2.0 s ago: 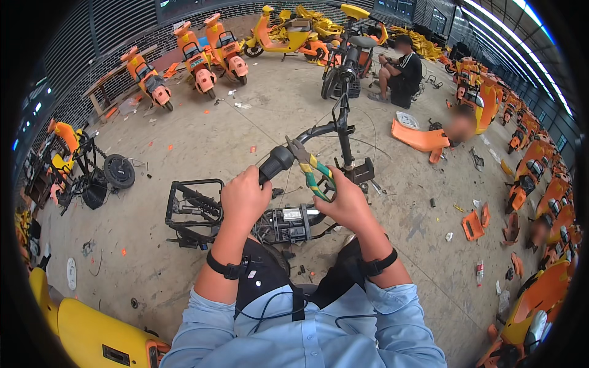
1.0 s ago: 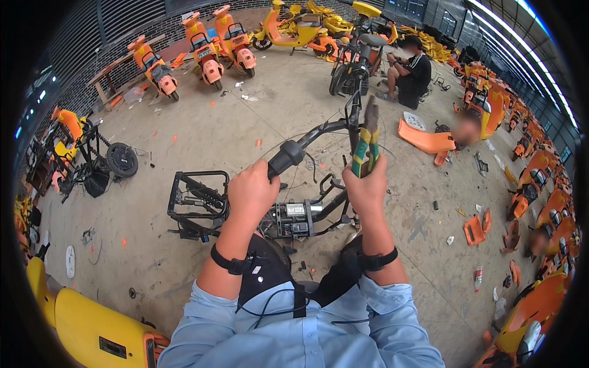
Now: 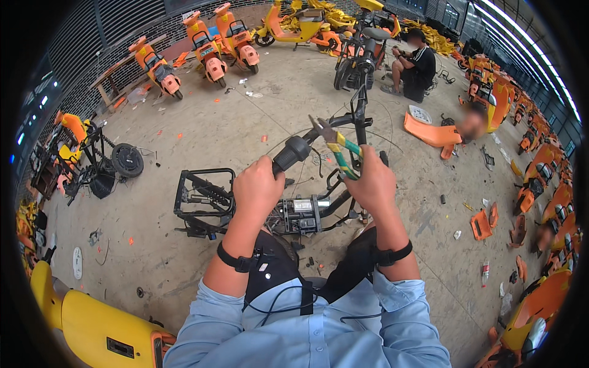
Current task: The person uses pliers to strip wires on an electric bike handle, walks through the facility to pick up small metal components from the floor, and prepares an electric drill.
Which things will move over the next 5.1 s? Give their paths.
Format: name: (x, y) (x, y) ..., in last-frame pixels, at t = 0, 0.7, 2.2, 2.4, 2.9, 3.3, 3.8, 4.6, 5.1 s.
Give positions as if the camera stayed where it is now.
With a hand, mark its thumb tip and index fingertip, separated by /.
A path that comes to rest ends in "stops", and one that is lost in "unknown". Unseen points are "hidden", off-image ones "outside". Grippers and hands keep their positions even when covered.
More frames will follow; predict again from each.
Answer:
green and yellow pliers: (337, 145) (372, 138) (444, 127) (363, 144) (466, 150) (349, 145) (368, 180) (362, 180) (361, 185)
left hand: (278, 174)/(267, 173) (277, 172)/(267, 171) (278, 174)/(269, 173) (277, 175)/(269, 172) (277, 174)/(267, 171) (275, 173)/(265, 171) (289, 170)/(273, 138) (297, 156)/(284, 142) (297, 161)/(287, 144)
right hand: (354, 176)/(362, 153) (373, 168)/(388, 147) (419, 146)/(435, 139) (351, 168)/(374, 150) (434, 152)/(445, 156) (344, 177)/(358, 153) (348, 195)/(360, 190) (347, 195)/(355, 189) (345, 199)/(355, 193)

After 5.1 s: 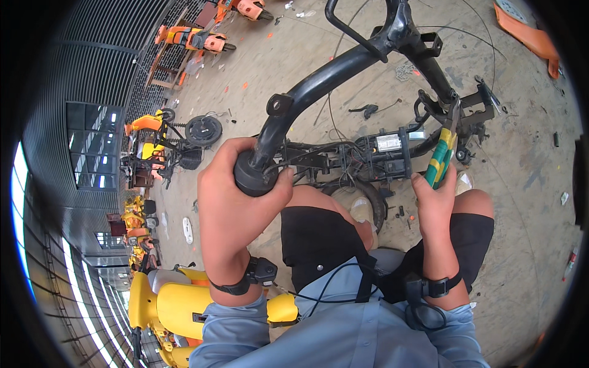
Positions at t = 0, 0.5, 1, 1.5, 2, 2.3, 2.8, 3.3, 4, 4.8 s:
green and yellow pliers: (445, 147) (445, 144) (451, 146) (448, 143) (453, 145) (453, 140) (434, 151) (435, 167) (435, 194) (491, 222)
black e-bike handlebar: (396, 35) (394, 32) (390, 32) (395, 31) (398, 39) (407, 32) (404, 32) (421, 55) (417, 60) (417, 60)
left hand: (285, 174)/(259, 149) (282, 173)/(260, 150) (281, 170)/(259, 151) (284, 172)/(251, 141) (284, 194)/(276, 190) (290, 179)/(284, 177) (285, 181)/(266, 152) (353, 319)/(380, 246) (410, 305)/(453, 266) (421, 328)/(483, 287)
right hand: (417, 174)/(437, 158) (418, 171)/(439, 154) (424, 173)/(444, 156) (422, 171)/(440, 156) (428, 170)/(443, 159) (428, 166)/(445, 154) (417, 176)/(432, 169) (424, 187)/(442, 176) (431, 224)/(442, 206) (486, 247)/(481, 226)

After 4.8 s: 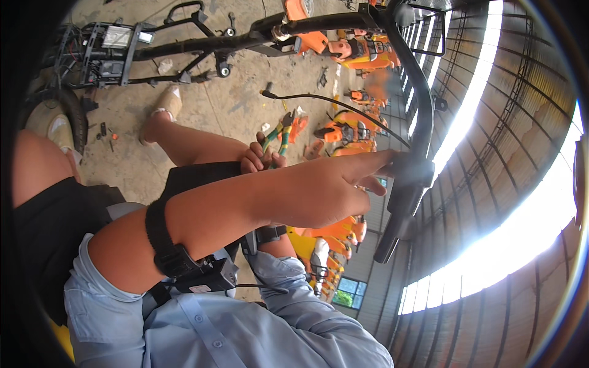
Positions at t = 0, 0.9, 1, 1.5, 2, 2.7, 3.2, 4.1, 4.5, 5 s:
green and yellow pliers: (281, 132) (279, 139) (280, 141) (279, 142) (277, 142) (275, 141) (274, 140) (268, 136) (226, 111) (109, 139)
left hand: (370, 203)/(404, 163) (396, 172)/(404, 176) (397, 175)/(404, 179) (405, 171)/(410, 180) (398, 175)/(402, 179) (400, 175)/(406, 178) (404, 177)/(411, 180) (403, 175)/(405, 190) (396, 176)/(395, 196) (352, 158)/(353, 165)
right hand: (279, 152)/(263, 135) (278, 158)/(262, 140) (278, 160)/(263, 141) (279, 163)/(262, 144) (276, 163)/(257, 144) (276, 161)/(256, 144) (276, 160)/(255, 143) (284, 152)/(260, 141) (225, 135)/(218, 133) (109, 160)/(116, 165)

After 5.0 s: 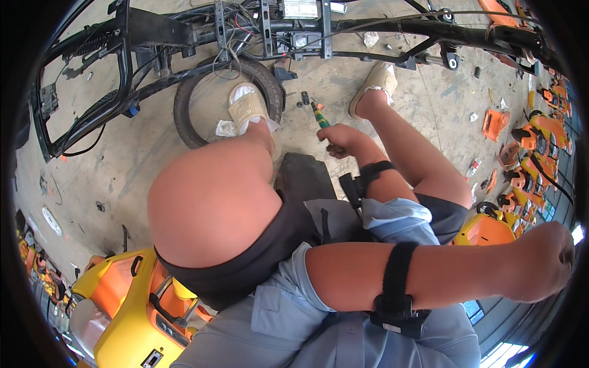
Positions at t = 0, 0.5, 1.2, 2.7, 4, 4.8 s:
green and yellow pliers: (321, 120) (298, 129) (305, 113) stops
left hand: (555, 269)/(552, 273) (533, 187)/(531, 196) (474, 111)/(475, 116) unknown
right hand: (318, 137)/(325, 142) (302, 120)/(294, 131) (301, 99)/(298, 97) (538, 226)/(537, 204) unknown

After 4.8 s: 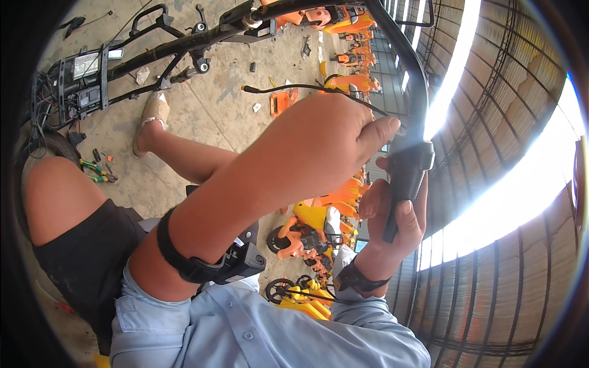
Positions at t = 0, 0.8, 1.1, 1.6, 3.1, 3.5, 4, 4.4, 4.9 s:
black e-bike handlebar: (375, 7) outside outside (420, 26) outside (298, 43) stops
small metal hex key: (401, 132) hidden hidden (239, 147) (159, 98) (170, 97) (150, 126) (138, 149) (140, 157)
left hand: (385, 128)/(351, 141) (393, 152)/(377, 146) (376, 164)/(367, 155) (236, 150)/(203, 157) (155, 95)/(157, 101) (167, 101)/(171, 94) (147, 133)/(145, 122) (130, 153)/(133, 143) (131, 159)/(134, 151)
right hand: (413, 201)/(408, 148) (416, 201)/(405, 155) (414, 203)/(403, 153) (416, 208)/(428, 146) (356, 164)/(334, 139) (208, 143)/(197, 142) (194, 158)/(184, 155) stops

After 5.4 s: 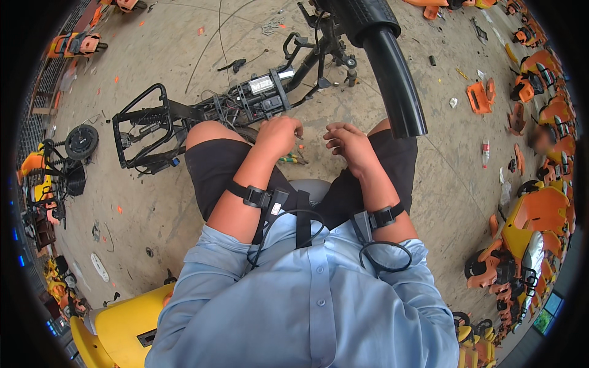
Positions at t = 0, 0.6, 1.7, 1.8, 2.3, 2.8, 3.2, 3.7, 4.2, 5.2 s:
black e-bike handlebar: (341, 7) (341, 7) outside outside outside outside outside outside stops
small metal hex key: (300, 137) hidden hidden hidden hidden hidden hidden hidden hidden outside
left hand: (289, 134)/(298, 133) (295, 130)/(296, 120) (392, 139)/(424, 126) (388, 148)/(407, 137) (329, 216)/(348, 219) (354, 224)/(367, 188) (307, 48)/outside (325, 41)/outside (328, 44)/(327, 8) outside
right hand: (336, 129)/(329, 130) (335, 131)/(329, 129) (312, 183)/(313, 183) (312, 184)/(314, 185) (316, 189)/(309, 175) (319, 166)/(321, 159) (477, 137)/(469, 138) (475, 276)/(469, 277) (511, 196)/(504, 199) (524, 138)/(523, 147)

